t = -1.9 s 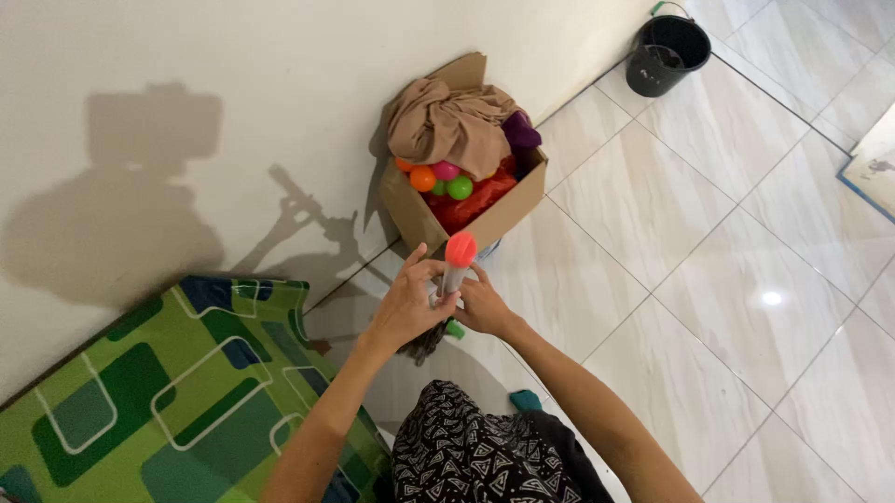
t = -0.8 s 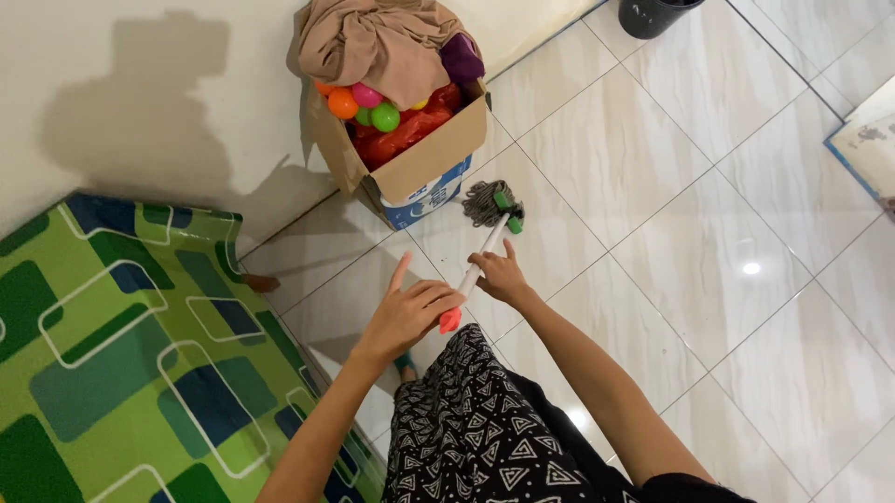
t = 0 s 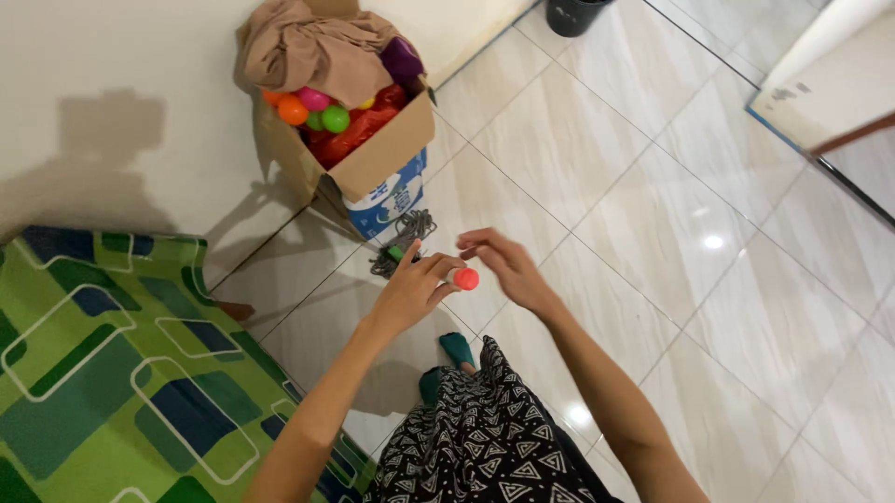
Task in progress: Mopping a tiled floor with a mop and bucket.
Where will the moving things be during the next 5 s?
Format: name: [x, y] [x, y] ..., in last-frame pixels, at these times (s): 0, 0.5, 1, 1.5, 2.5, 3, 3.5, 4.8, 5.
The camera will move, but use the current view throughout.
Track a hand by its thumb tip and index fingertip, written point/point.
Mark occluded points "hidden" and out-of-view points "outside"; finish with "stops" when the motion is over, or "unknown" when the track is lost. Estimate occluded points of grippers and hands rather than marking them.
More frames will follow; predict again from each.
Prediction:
string mop with white handle, red tip and green clamp: [427, 265] [477, 279] [514, 295] [523, 312] [517, 300] [537, 299] [471, 264] [520, 285] [512, 275]
left hand: [460, 288]/[459, 266] [510, 305]/[517, 295] [548, 326]/[556, 314] [571, 355]/[571, 345] [566, 333]/[569, 317] [580, 332]/[587, 319] [495, 301]/[497, 283] [550, 310]/[554, 296] [539, 300]/[541, 288]
right hand: [479, 256]/[462, 241] [581, 341]/[594, 331] [642, 374]/[640, 359] [650, 404]/[652, 384] [644, 376]/[637, 347] [662, 373]/[655, 351] [542, 337]/[534, 319] [628, 354]/[618, 329] [614, 344]/[605, 321]

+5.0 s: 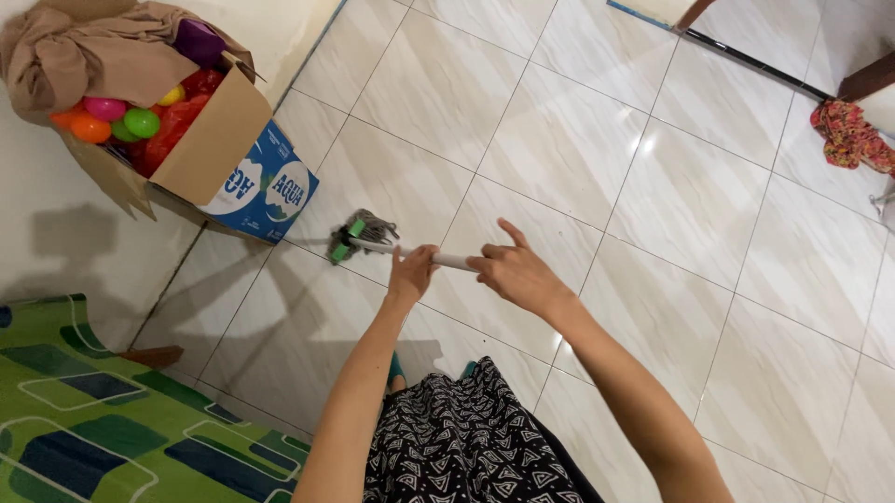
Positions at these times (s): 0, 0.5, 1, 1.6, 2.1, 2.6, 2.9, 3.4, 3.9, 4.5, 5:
string mop with white handle, red tip and green clamp: [389, 249] [379, 254] [392, 256] [412, 266] [374, 284] [269, 298] [226, 308] [220, 324] [199, 328] [213, 314] [146, 305]
left hand: [438, 264]/[436, 252] [430, 273]/[426, 259] [443, 271]/[438, 258] [472, 276]/[461, 267] [436, 271]/[424, 262] [333, 327]/[318, 299] [296, 336]/[290, 302] [302, 316]/[298, 301] [275, 344]/[270, 314] [298, 291]/[293, 282] [235, 280]/[228, 269]
right hand: [485, 280]/[469, 261] [489, 287]/[466, 278] [493, 280]/[477, 270] [530, 278]/[509, 268] [474, 261]/[459, 251] [375, 298]/[356, 286] [328, 317]/[305, 306] [325, 314]/[300, 306] [315, 311]/[290, 310] [305, 273]/[298, 265] [249, 248]/[242, 244]

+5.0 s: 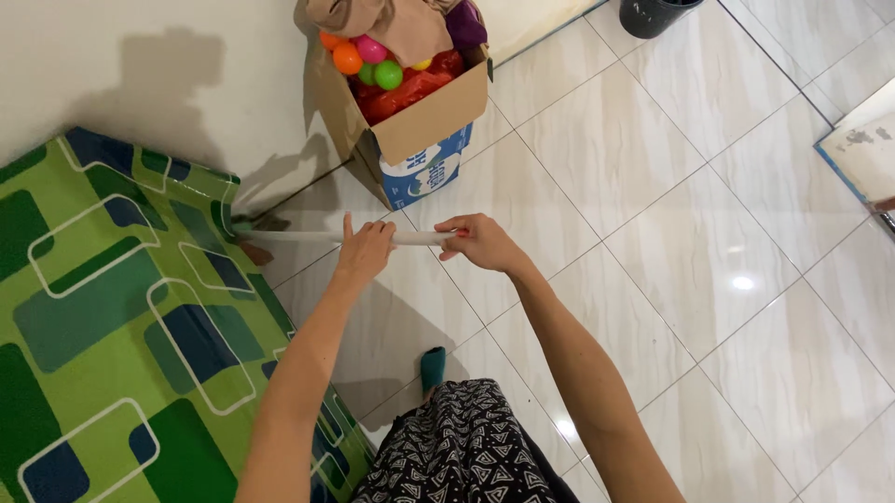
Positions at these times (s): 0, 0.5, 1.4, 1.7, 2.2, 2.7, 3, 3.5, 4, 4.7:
string mop with white handle, red tip and green clamp: [324, 236] [313, 247] [380, 233] [339, 255] [333, 266] [417, 314] [396, 331] [335, 330] [406, 346] [511, 276]
left hand: [391, 245]/[391, 232] [373, 263]/[372, 251] [431, 266]/[430, 256] [390, 279]/[390, 273] [385, 290]/[386, 280] [489, 319]/[475, 305] [467, 324]/[454, 309] [396, 330]/[389, 325] [494, 312]/[474, 303] [560, 296]/[556, 279]
right hand: [447, 242]/[438, 231] [400, 262]/[394, 254] [464, 290]/[451, 277] [421, 300]/[413, 285] [419, 316]/[401, 299] [537, 331]/[523, 321] [512, 327]/[498, 319] [444, 340]/[426, 326] [547, 301]/[528, 293] [629, 320]/[616, 307]

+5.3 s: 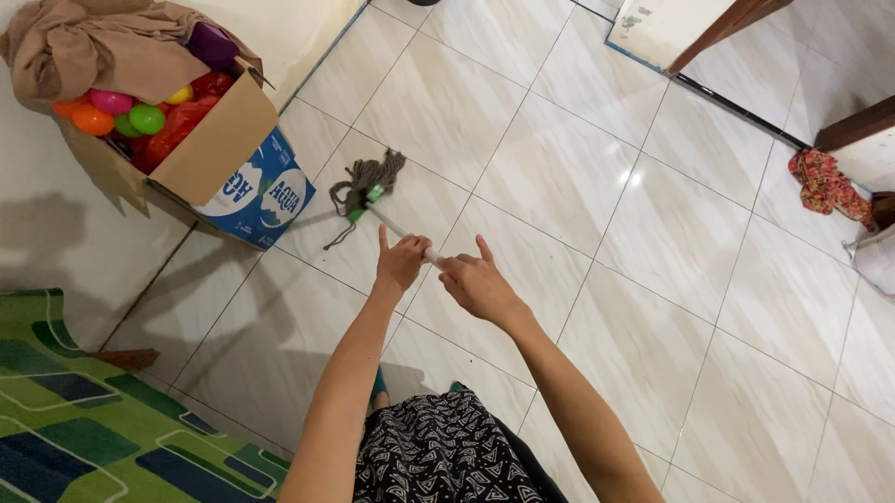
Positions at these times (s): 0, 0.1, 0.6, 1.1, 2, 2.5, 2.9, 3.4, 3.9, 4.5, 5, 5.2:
string mop with white handle, red tip and green clamp: [392, 226] [378, 231] [333, 312] [356, 258] [396, 278] [352, 341] [380, 293] [444, 244] [402, 207] [375, 161] [385, 122] [383, 115]
left hand: [427, 257]/[427, 247] [421, 256]/[420, 247] [404, 291]/[396, 278] [422, 269]/[416, 256] [465, 278]/[451, 269] [417, 319]/[417, 306] [435, 297]/[438, 289] [480, 270]/[486, 264] [437, 251]/[444, 249] [424, 205]/[423, 187] [437, 164]/[435, 146] [434, 159]/[432, 142]
right hand: [445, 278]/[437, 259] [445, 274]/[438, 262] [439, 271]/[429, 267] [457, 274]/[448, 265] [509, 279]/[499, 269] [469, 309]/[463, 297] [492, 316]/[496, 297] [533, 298]/[545, 289] [471, 279]/[484, 274] [445, 207]/[453, 199] [464, 150]/[471, 142] [464, 141]/[470, 132]

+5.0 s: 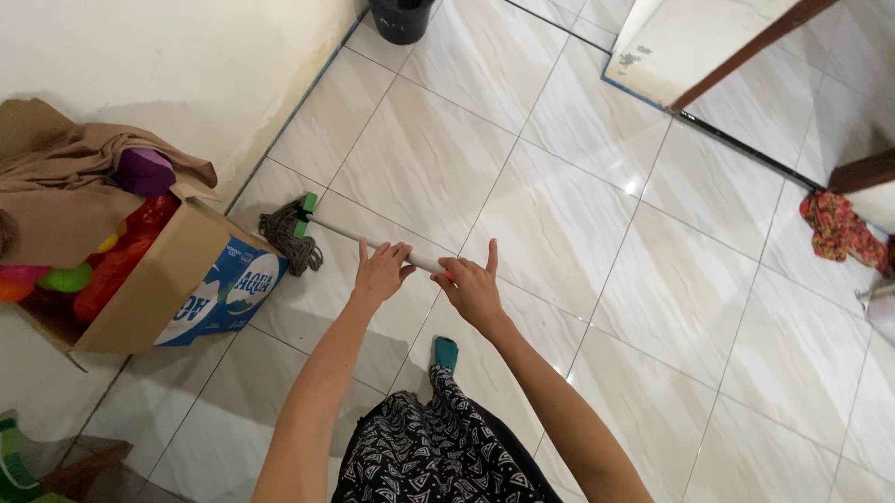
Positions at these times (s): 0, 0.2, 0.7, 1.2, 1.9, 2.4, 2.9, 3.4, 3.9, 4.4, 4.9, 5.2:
string mop with white handle, red tip and green clamp: [350, 236] [348, 226] [320, 202] [288, 185] [362, 145] [407, 146] [324, 164] [347, 127] [427, 80] [477, 49] [429, 34] [397, 50]
left hand: [410, 266]/[407, 246] [407, 258]/[405, 239] [376, 242]/[373, 225] [336, 221]/[342, 220] [381, 192]/[390, 185] [425, 195]/[432, 187] [387, 193]/[378, 186] [402, 166]/[398, 157] [438, 136]/[442, 129] [498, 106]/[498, 94] [471, 86]/[466, 76] [446, 88]/[441, 80]
right hand: [434, 277]/[441, 264] [434, 264]/[440, 252] [394, 250]/[403, 236] [366, 233]/[362, 216] [399, 211]/[405, 198] [436, 211]/[442, 200] [415, 183]/[413, 176] [430, 155]/[432, 147] [459, 132]/[467, 126] [533, 66]/[535, 67] [511, 38]/[508, 39] [488, 35]/[486, 34]

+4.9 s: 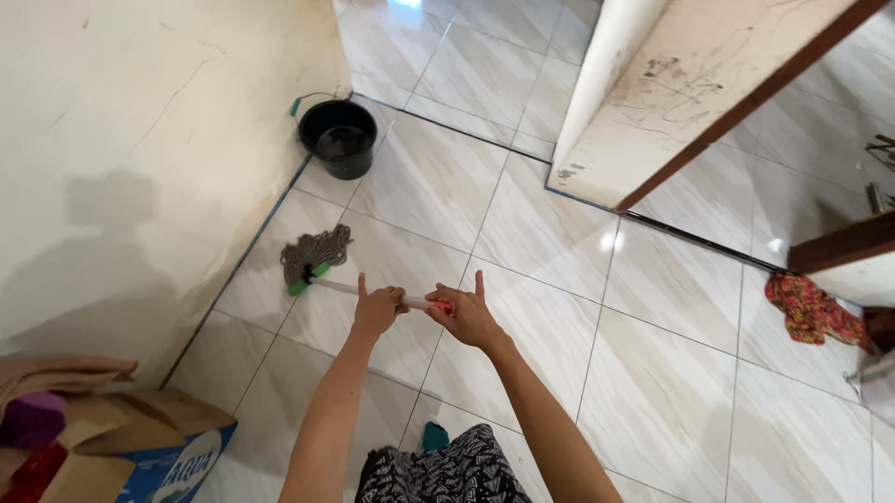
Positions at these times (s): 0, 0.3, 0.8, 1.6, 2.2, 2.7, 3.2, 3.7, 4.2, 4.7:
string mop with white handle, red tip and green clamp: [348, 289] [315, 312] [328, 287] [388, 245] [322, 335] [342, 289] [418, 265] [404, 290] [384, 272] [416, 207]
left hand: [408, 308]/[402, 296] [381, 315]/[376, 304] [387, 298]/[381, 293] [435, 276]/[435, 263] [399, 323]/[387, 312] [405, 309]/[401, 298] [434, 309]/[443, 297] [394, 355]/[412, 339] [377, 324]/[369, 311] [407, 253]/[408, 246]
right hand: [429, 309]/[429, 301] [405, 306]/[404, 297] [412, 301]/[414, 291] [456, 282]/[461, 269] [423, 300]/[422, 297] [430, 315]/[433, 308] [438, 338]/[450, 332] [425, 358]/[429, 307] [371, 311]/[369, 300] [402, 248]/[402, 240]

